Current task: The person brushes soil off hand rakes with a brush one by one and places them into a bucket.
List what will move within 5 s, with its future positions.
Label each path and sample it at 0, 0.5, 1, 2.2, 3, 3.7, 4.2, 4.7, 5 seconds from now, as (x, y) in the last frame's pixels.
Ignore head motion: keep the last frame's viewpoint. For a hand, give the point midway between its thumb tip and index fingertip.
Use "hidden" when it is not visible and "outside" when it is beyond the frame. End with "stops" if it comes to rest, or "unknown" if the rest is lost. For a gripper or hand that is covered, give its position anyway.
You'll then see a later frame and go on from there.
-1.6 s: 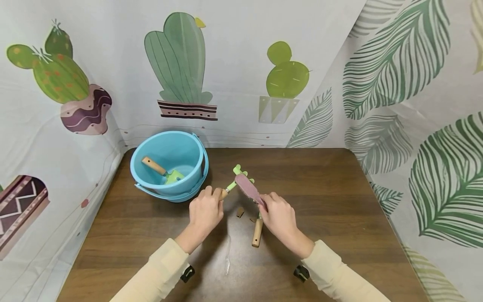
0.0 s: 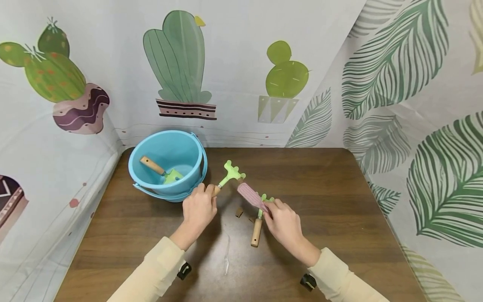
pink brush: (254, 198) (252, 196) (249, 191) (256, 197) (262, 194) (272, 185) stops
green hand rake with wooden handle: (220, 185) (221, 186) (227, 191) (222, 187) (221, 187) (226, 193) (231, 197) (234, 199) (237, 202)
left hand: (213, 194) (214, 196) (219, 200) (215, 196) (215, 196) (224, 202) (232, 208) (235, 209) (238, 212)
right hand: (267, 208) (264, 205) (261, 201) (267, 207) (276, 203) (284, 195) stops

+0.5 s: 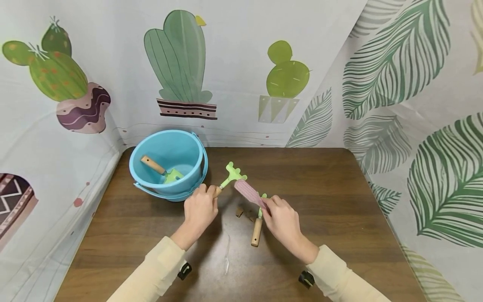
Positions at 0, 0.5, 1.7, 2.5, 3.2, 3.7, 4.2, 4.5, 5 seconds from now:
pink brush: (252, 195) (250, 191) (256, 197) (262, 194) (273, 184) (275, 185) (275, 184) (273, 184) (263, 186)
green hand rake with wooden handle: (222, 186) (228, 190) (222, 187) (222, 187) (227, 193) (232, 197) (234, 198) (238, 202) (239, 204)
left hand: (215, 195) (220, 200) (216, 195) (216, 195) (225, 201) (232, 207) (236, 209) (239, 212) (240, 215)
right hand: (265, 205) (261, 201) (268, 207) (276, 203) (284, 195) (287, 194) (287, 194) (285, 194) (275, 196)

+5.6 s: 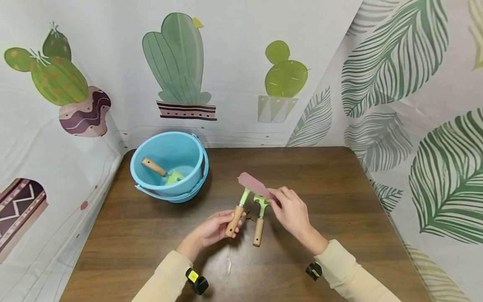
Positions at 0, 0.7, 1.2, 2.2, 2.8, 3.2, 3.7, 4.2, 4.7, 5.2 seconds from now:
pink brush: (259, 188) (269, 188) (267, 186) (259, 191) (268, 192) (272, 191) (273, 192) stops
green hand rake with wooden handle: (241, 206) (236, 208) (237, 208) (238, 210) (229, 208) (225, 207) (221, 203) (217, 196) (212, 191) (204, 178)
left hand: (242, 216) (238, 218) (238, 219) (239, 221) (231, 219) (225, 216) (219, 213) (215, 204) (207, 197) (195, 182)
right hand: (272, 196) (281, 197) (280, 196) (272, 200) (281, 200) (285, 200) (286, 201) stops

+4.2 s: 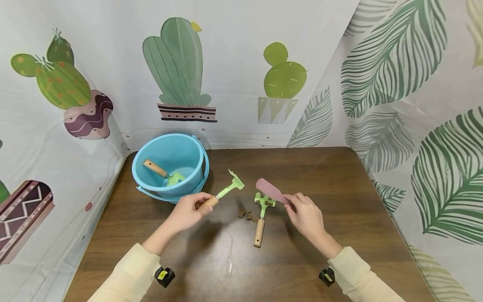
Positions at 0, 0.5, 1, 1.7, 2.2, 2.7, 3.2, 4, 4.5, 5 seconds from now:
green hand rake with wooden handle: (217, 197) (213, 193) (204, 180) (181, 161) (171, 157) (166, 157) (166, 162) (170, 171) (171, 174) (169, 177)
left hand: (215, 205) (207, 198) (195, 183) (174, 165) (164, 162) (160, 159) (166, 163) (166, 172) (168, 175) (168, 178)

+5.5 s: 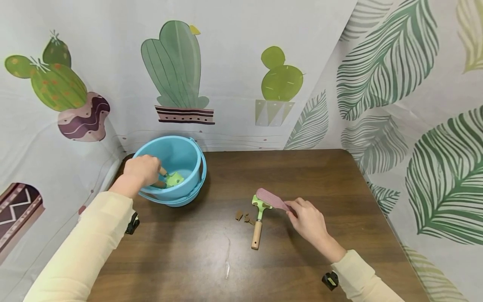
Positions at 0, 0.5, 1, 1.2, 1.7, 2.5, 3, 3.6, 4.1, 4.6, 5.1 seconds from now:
pink brush: (275, 200) (279, 199) (284, 199) (286, 199) stops
left hand: (165, 178) (166, 170) (191, 171) (204, 176) (227, 195) (247, 218) (255, 228) (260, 231) (262, 235) (261, 234) (259, 230)
right hand: (289, 209) (292, 207) (297, 208) (299, 208) stops

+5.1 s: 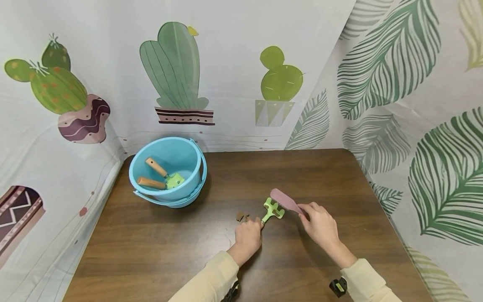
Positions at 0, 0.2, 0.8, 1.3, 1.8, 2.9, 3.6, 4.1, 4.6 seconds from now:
pink brush: (288, 202) (288, 202) (288, 202) (287, 200) (283, 199) (265, 197) (254, 196) stops
green hand rake with wooden handle: (263, 222) (263, 221) (262, 220) (259, 217) (254, 214) (235, 208) (233, 207) (236, 205) (237, 204)
left hand: (259, 231) (259, 230) (257, 227) (255, 225) (250, 222) (229, 216) (228, 215) (231, 214) (231, 214)
right hand: (302, 212) (303, 212) (303, 212) (302, 210) (296, 209) (278, 207) (267, 204) stops

